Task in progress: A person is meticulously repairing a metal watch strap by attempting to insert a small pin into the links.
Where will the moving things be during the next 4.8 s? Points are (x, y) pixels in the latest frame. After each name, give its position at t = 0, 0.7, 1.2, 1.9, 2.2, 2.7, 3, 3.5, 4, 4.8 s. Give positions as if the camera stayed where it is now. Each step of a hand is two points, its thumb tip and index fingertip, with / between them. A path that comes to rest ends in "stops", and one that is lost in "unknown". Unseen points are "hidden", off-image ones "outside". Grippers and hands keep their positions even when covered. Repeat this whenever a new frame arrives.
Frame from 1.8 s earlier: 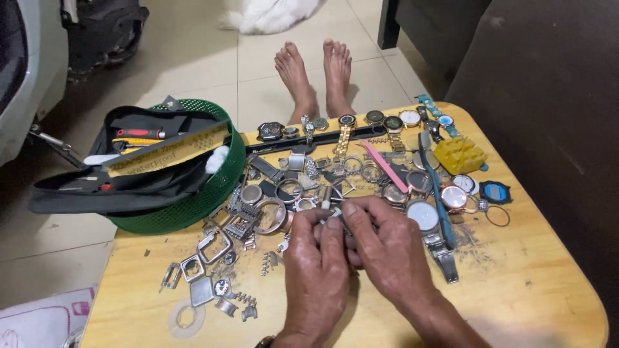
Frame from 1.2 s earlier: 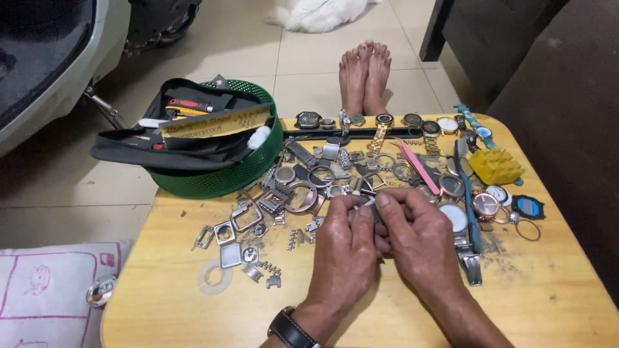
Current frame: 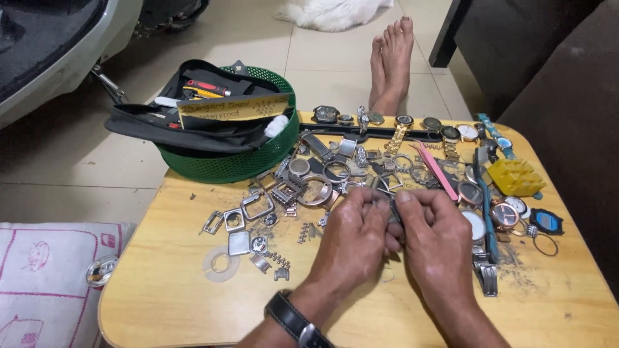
small silver metal watch strap piece: (389, 207) (377, 205) (379, 200) (378, 207) stops
left hand: (390, 208)/(394, 204) (371, 202)/(379, 196) (376, 203)/(373, 182) (370, 195)/(382, 205) (374, 199)/(380, 218) stops
right hand: (401, 199)/(396, 205) (385, 199)/(384, 194) (392, 202)/(390, 184) (389, 206)/(388, 194) stops

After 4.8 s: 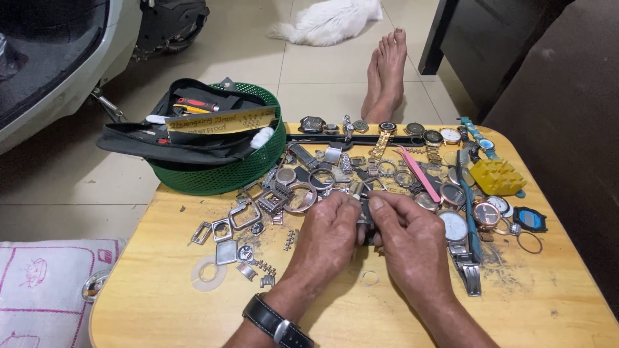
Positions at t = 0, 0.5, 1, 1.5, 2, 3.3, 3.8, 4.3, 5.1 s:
small silver metal watch strap piece: (363, 215) (362, 217) (365, 221) (370, 227) (371, 226) (369, 226) (367, 208) (370, 219) (361, 217)
left hand: (356, 206)/(364, 221) (355, 207)/(362, 220) (355, 210)/(366, 222) (362, 217)/(369, 231) (363, 223)/(370, 232) (362, 211)/(370, 226) (359, 199)/(373, 213) (368, 204)/(374, 221) (358, 202)/(371, 215)

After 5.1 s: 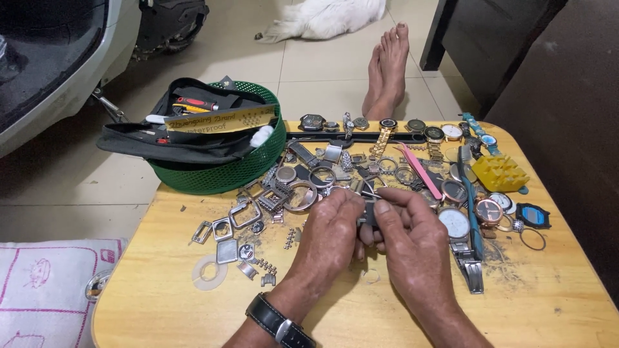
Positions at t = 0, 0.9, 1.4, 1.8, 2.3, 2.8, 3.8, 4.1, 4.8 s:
small silver metal watch strap piece: (362, 217) (368, 222) (367, 224) (378, 228) (370, 221) (376, 220) (377, 217) (379, 215) (370, 212)
left hand: (359, 201)/(371, 215) (361, 207)/(371, 223) (360, 230)/(370, 224) (368, 213)/(373, 233) (361, 204)/(369, 222) (368, 207)/(376, 220) (369, 205)/(376, 221) (369, 204)/(379, 222) (362, 200)/(370, 220)
right hand: (379, 212)/(380, 195) (382, 213)/(376, 202) (381, 217)/(389, 195) (388, 202)/(387, 196) (383, 209)/(385, 194) (389, 206)/(388, 194) (393, 204)/(388, 193) (393, 208)/(389, 195) (386, 214)/(383, 205)

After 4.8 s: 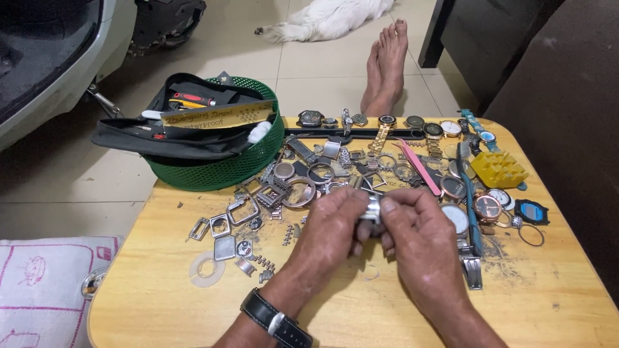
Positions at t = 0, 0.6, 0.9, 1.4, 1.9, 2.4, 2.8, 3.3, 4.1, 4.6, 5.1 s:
small silver metal watch strap piece: (370, 210) (374, 222) (372, 225) (360, 209) (369, 224) (378, 229) (362, 215) (365, 215) (372, 225) (374, 214) (373, 215)
thin metal pin tool with dark sandpaper: (378, 196) (377, 200) (375, 202) (369, 206) (373, 202) (379, 202) (371, 207) (372, 204) (373, 201) (381, 201) (379, 201)
left hand: (362, 197)/(371, 217) (370, 206)/(372, 225) (369, 204)/(373, 228) (353, 193)/(364, 210) (365, 203)/(370, 221) (373, 211)/(377, 229) (357, 199)/(368, 217) (360, 198)/(367, 216) (366, 211)/(371, 225) (373, 212)/(379, 227) (370, 214)/(375, 199)
right hand: (387, 211)/(384, 203) (389, 207)/(388, 200) (386, 208)/(387, 199) (377, 214)/(378, 205) (383, 211)/(384, 202) (391, 207)/(394, 195) (381, 215)/(381, 207) (381, 216)/(380, 206) (385, 210)/(387, 202) (396, 209)/(398, 197) (392, 207)/(395, 198)

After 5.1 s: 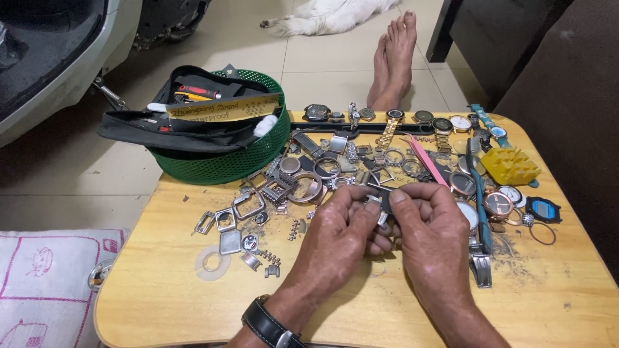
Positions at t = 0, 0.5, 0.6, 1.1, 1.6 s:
small silver metal watch strap piece: (378, 210) (364, 210) (373, 218) (368, 213) (369, 209)
thin metal pin tool with dark sandpaper: (384, 195) (374, 203) (379, 199) (375, 199) (379, 204)
left hand: (375, 208)/(380, 193) (362, 198)/(363, 189) (369, 198)/(375, 201) (362, 195)/(368, 199) (366, 191)/(363, 197)
right hand: (397, 201)/(401, 192) (385, 210)/(390, 196) (390, 208)/(394, 196) (385, 211)/(385, 201) (392, 211)/(390, 199)

